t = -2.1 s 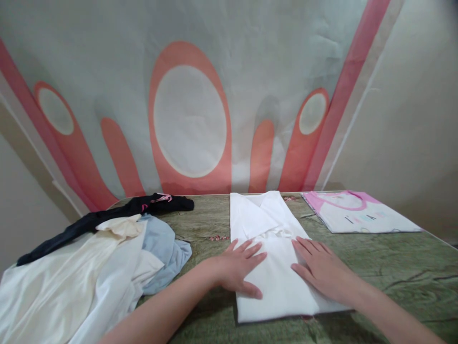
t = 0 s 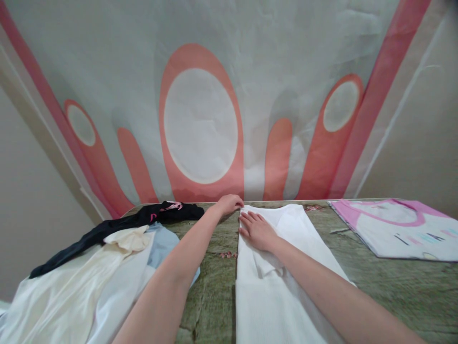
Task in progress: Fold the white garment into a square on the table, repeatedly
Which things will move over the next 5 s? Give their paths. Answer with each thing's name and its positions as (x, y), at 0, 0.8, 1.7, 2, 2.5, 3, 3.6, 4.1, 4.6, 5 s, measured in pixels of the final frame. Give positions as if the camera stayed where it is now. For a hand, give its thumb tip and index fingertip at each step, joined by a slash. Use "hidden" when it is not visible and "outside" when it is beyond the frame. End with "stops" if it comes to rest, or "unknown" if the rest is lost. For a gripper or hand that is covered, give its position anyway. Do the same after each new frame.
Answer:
left hand: (241, 207)/(244, 208) (241, 204)/(242, 206) (245, 203)/(243, 202) (241, 204)/(242, 202) (243, 208)/(243, 207) (279, 216)/(278, 207) (306, 238)/(297, 220) (306, 239)/(297, 221) (286, 215)/(285, 208) (254, 216)/(243, 196)
right hand: (240, 229)/(240, 217) (240, 229)/(240, 217) (240, 229)/(240, 217) (240, 229)/(239, 217) (240, 228)/(240, 217) (283, 193)/(278, 194) (306, 208)/(294, 201) (300, 205)/(296, 204) (296, 218)/(291, 208) (294, 213)/(297, 201)

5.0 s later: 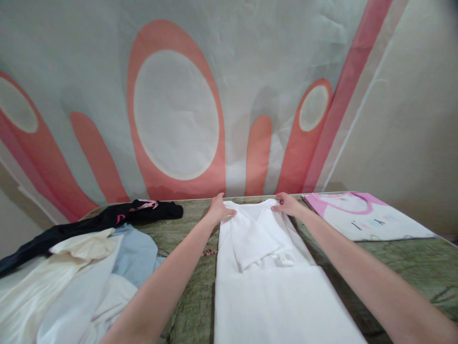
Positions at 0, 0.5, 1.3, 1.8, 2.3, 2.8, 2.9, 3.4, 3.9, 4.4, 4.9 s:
white shirt: (269, 268) (269, 269) (269, 267) (285, 321) (284, 322) (283, 324) (283, 325) (280, 330) (278, 330) (284, 307) (282, 305)
left hand: (235, 213)/(224, 194) (233, 212)/(230, 206) (236, 199)/(232, 189) (216, 305)/(230, 260) (216, 343)/(236, 333) outside outside outside outside (218, 277)/(229, 258) (210, 269)/(225, 263)
right hand: (272, 209)/(275, 197) (272, 210)/(273, 206) (278, 201)/(278, 190) (347, 302)/(330, 266) (367, 336)/(351, 328) outside outside outside/(343, 334) outside/(321, 312) (312, 282)/(294, 266) (286, 292)/(275, 262)

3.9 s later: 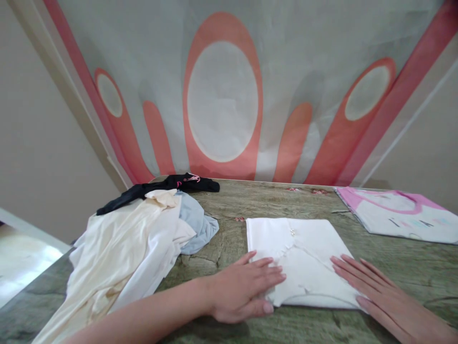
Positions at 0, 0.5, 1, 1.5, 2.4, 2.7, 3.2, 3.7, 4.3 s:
white shirt: (302, 261) (304, 260) (302, 261) (303, 260) (304, 260) (304, 259) (276, 235) (274, 232) (275, 235)
left hand: (270, 311)/(285, 277) (251, 232)/(260, 220) (245, 225)/(257, 224) (260, 245)/(265, 228) (263, 241)/(268, 230) (264, 262)/(282, 249) (288, 246)/(297, 232) (296, 271)/(305, 253) (242, 207)/(241, 200)
right hand: (358, 303)/(336, 271) (333, 247)/(317, 235) (306, 253)/(299, 231) (306, 252)/(298, 231) (332, 235)/(326, 224) (338, 241)/(338, 228) (331, 234)/(321, 228) (318, 243)/(305, 229) (332, 249)/(316, 237)

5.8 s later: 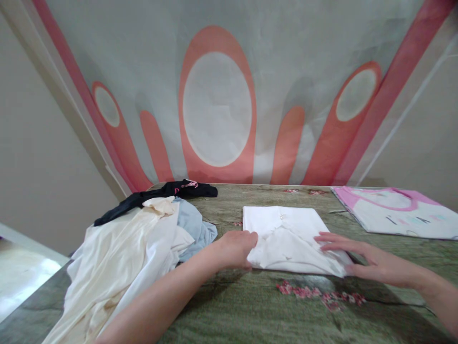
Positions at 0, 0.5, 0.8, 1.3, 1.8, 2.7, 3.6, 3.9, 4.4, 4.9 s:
white shirt: (288, 240) (288, 239) (291, 239) (284, 223) (284, 230) (283, 227) (306, 259) (304, 274) (295, 265) (297, 265)
left hand: (251, 271)/(255, 247) (252, 249)/(256, 246) (257, 216)/(256, 217) (254, 171)/(253, 172) (253, 184)/(252, 179) (250, 216)/(249, 215) (262, 298)/(273, 293) (269, 320)/(277, 316) (276, 225)/(273, 209) (277, 217)/(272, 203)
right hand: (348, 271)/(324, 250) (350, 267)/(325, 254) (337, 229)/(328, 231) (298, 166)/(300, 168) (289, 183)/(291, 176) (308, 226)/(305, 216) (424, 341)/(407, 336) outside (298, 227)/(297, 211) (295, 218)/(292, 206)

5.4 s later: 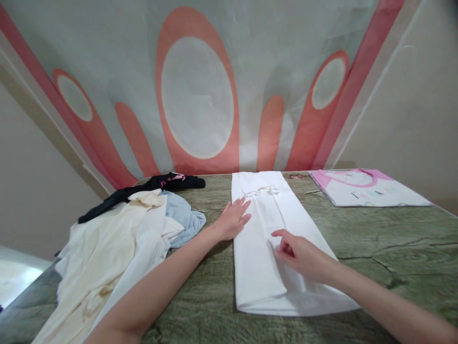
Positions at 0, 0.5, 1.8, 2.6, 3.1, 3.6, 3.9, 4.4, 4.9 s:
left hand: (250, 216)/(251, 202) (250, 226)/(251, 212) (273, 271)/(269, 237) (268, 225)/(261, 207) (262, 217)/(260, 201) (263, 265)/(267, 238) (269, 297)/(277, 265) (259, 263)/(265, 239) (246, 274)/(260, 259)
right hand: (278, 251)/(271, 238) (273, 267)/(265, 246) (276, 251)/(264, 230) (279, 212)/(278, 199) (276, 207)/(276, 196) (286, 250)/(276, 226) (288, 270)/(273, 244) (282, 254)/(269, 256) (305, 244)/(300, 245)

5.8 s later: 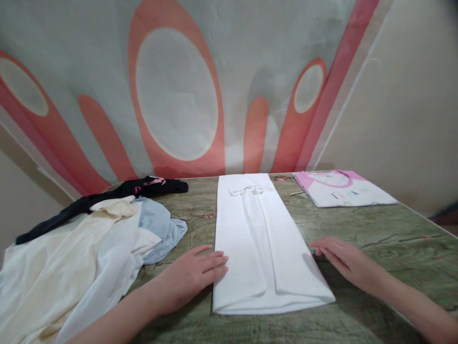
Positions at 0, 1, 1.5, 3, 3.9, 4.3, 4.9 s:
white shirt: (259, 242) (259, 240) (262, 226) (255, 216) stops
left hand: (213, 276)/(231, 273) (223, 299)/(242, 292) unknown
right hand: (326, 253)/(313, 250) (327, 280)/(312, 276) (321, 239)/(316, 246) unknown

